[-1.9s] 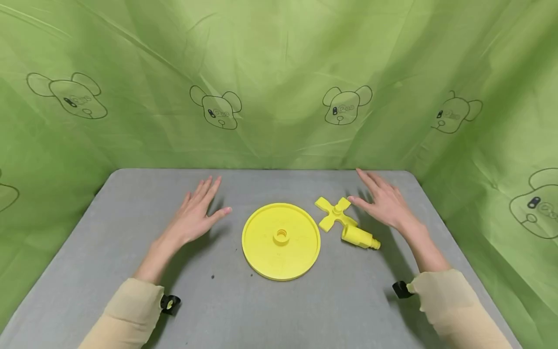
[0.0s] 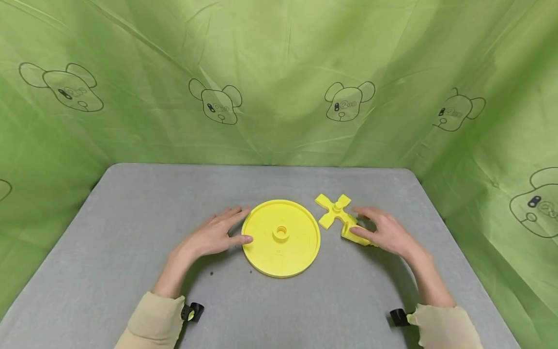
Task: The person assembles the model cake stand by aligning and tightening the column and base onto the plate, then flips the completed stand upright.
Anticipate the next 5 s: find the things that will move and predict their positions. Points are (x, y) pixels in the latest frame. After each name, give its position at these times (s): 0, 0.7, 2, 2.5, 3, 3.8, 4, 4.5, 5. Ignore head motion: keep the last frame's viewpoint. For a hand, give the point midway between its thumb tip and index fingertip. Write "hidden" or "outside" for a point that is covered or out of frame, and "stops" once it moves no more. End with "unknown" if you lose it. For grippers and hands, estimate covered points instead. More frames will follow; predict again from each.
yellow cylindrical column: (356, 235) (354, 231) (329, 211) (305, 208) (293, 213) (284, 220) stops
right hand: (352, 221) (350, 236) (325, 210) (301, 207) (291, 213) (281, 220) stops

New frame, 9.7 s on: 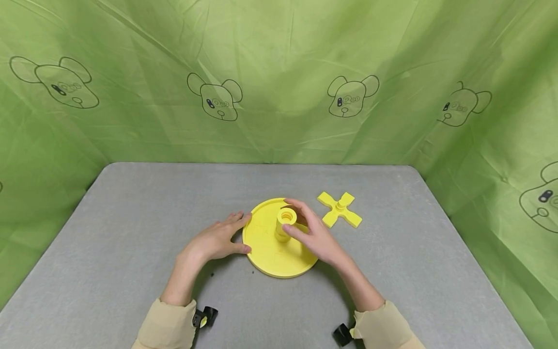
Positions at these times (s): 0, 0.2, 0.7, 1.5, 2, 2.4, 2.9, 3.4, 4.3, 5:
right hand: (282, 216) (283, 214) (282, 218) (282, 219) (283, 216) (283, 219) (283, 218) (293, 213) (338, 206) (351, 211)

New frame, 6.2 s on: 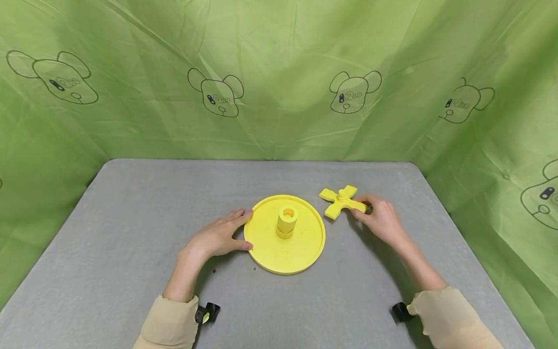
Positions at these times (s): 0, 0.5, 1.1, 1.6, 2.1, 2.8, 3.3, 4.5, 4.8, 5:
yellow cross-shaped base: (343, 202) (350, 193) (353, 187) (334, 182) (309, 185) (288, 202) (286, 207) (289, 210) stops
right hand: (355, 207) (358, 191) (358, 174) (332, 171) (300, 188) (275, 217) (268, 226) (309, 202) (312, 214) (311, 220)

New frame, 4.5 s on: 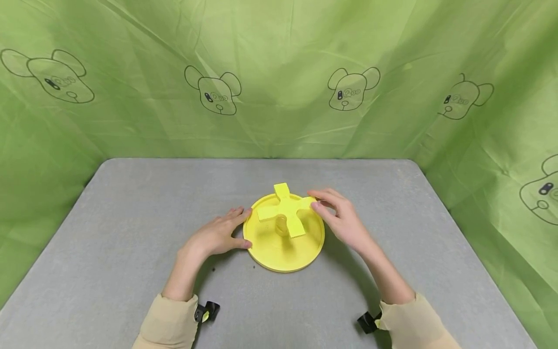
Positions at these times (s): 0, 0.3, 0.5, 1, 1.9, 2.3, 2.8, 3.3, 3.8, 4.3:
right hand: (308, 200) (310, 212) (310, 218) (302, 229) (305, 227) (319, 209) (310, 218) (308, 225) (305, 228) (313, 216)

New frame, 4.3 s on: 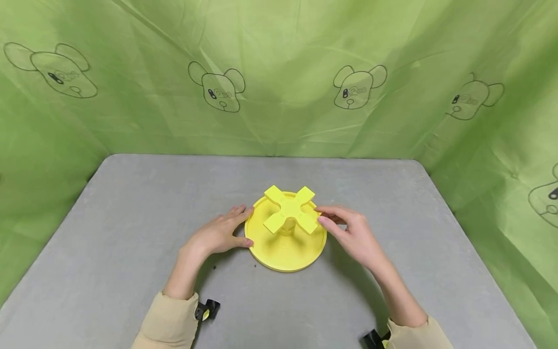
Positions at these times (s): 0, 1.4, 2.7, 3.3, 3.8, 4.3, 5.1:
yellow round plate: (285, 233) (286, 232) (290, 221) (292, 201) (292, 188) (292, 177) (299, 165)
yellow cylindrical column: (288, 224) (288, 224) (295, 212) (296, 192) (297, 190) (300, 191) (305, 194)
yellow cross-shaped base: (290, 208) (290, 208) (295, 190) (295, 171) (297, 169) (292, 195) (300, 213)
right hand: (316, 216) (317, 222) (323, 208) (328, 189) (325, 179) (329, 170) (335, 171)

